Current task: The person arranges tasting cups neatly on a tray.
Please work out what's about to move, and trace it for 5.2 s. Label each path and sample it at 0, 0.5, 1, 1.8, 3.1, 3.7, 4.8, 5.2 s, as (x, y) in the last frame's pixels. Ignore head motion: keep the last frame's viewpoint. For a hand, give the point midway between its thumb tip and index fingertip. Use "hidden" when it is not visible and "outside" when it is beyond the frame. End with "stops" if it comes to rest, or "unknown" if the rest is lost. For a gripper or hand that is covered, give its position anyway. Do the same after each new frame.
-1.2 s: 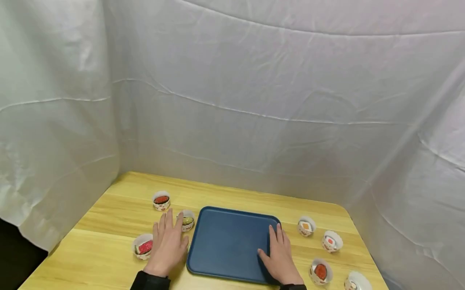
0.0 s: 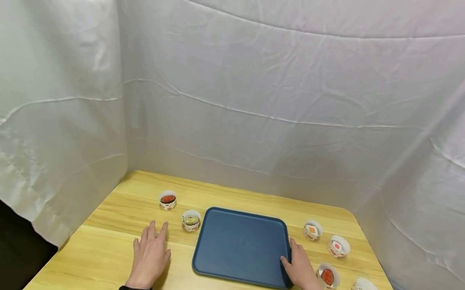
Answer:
paper cup with pink sushi: hidden hidden (153, 244) (175, 233) (218, 209) (221, 208) (220, 213) (220, 213)
left hand: (166, 238) (158, 243) (158, 244) (178, 233) (222, 211) (223, 211) (221, 211) (209, 212)
right hand: (283, 249) (285, 260) stops

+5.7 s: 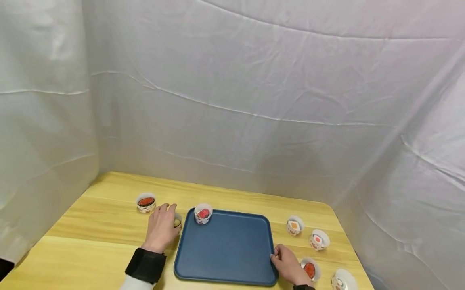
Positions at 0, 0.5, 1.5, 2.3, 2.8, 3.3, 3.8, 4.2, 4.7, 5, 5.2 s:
paper cup with yellow-green sushi: (173, 222) (173, 222) (174, 224) (176, 225) (184, 224) (194, 228) (200, 230) stops
left hand: (174, 217) (171, 223) (174, 223) (177, 224) (185, 224) (195, 228) (202, 230) (203, 231) (200, 231) (196, 232) (191, 231)

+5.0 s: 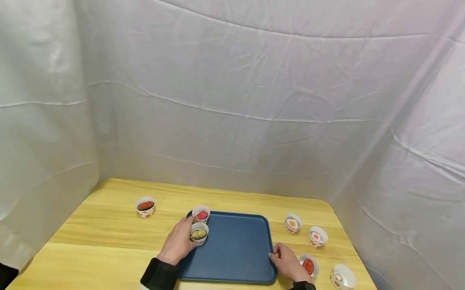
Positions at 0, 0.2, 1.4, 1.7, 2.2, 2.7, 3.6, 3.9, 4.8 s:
paper cup with seaweed-wrapped red roe sushi: (146, 207) (146, 207) (146, 207) (146, 207) (146, 207) (145, 206) (147, 211) (153, 211) (180, 201)
left hand: (195, 233) (190, 232) (160, 211) (154, 208) (150, 209) (149, 208) (150, 212) (156, 209) (182, 200)

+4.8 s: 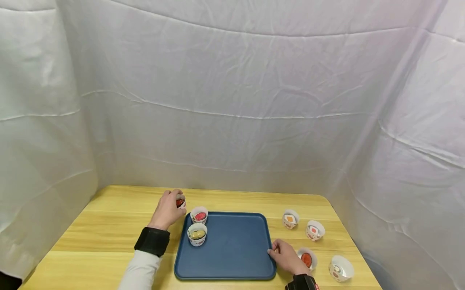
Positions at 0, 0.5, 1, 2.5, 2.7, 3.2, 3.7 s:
paper cup with seaweed-wrapped red roe sushi: (178, 202) (192, 201) (211, 203) (220, 215) stops
left hand: (180, 202) (196, 200) (214, 203) (222, 216) (222, 215) (216, 212) (201, 214)

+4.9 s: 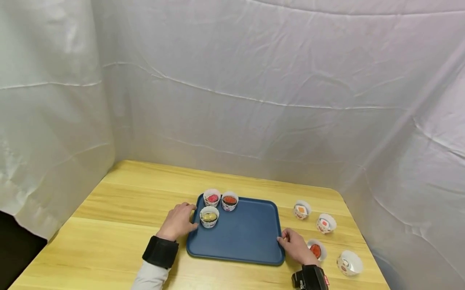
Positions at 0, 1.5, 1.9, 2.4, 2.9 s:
paper cup with orange-red sushi: (317, 251) (312, 249) (309, 248) (298, 242) (287, 235)
right hand: (278, 239) (304, 253) (301, 251) (292, 244) (282, 239)

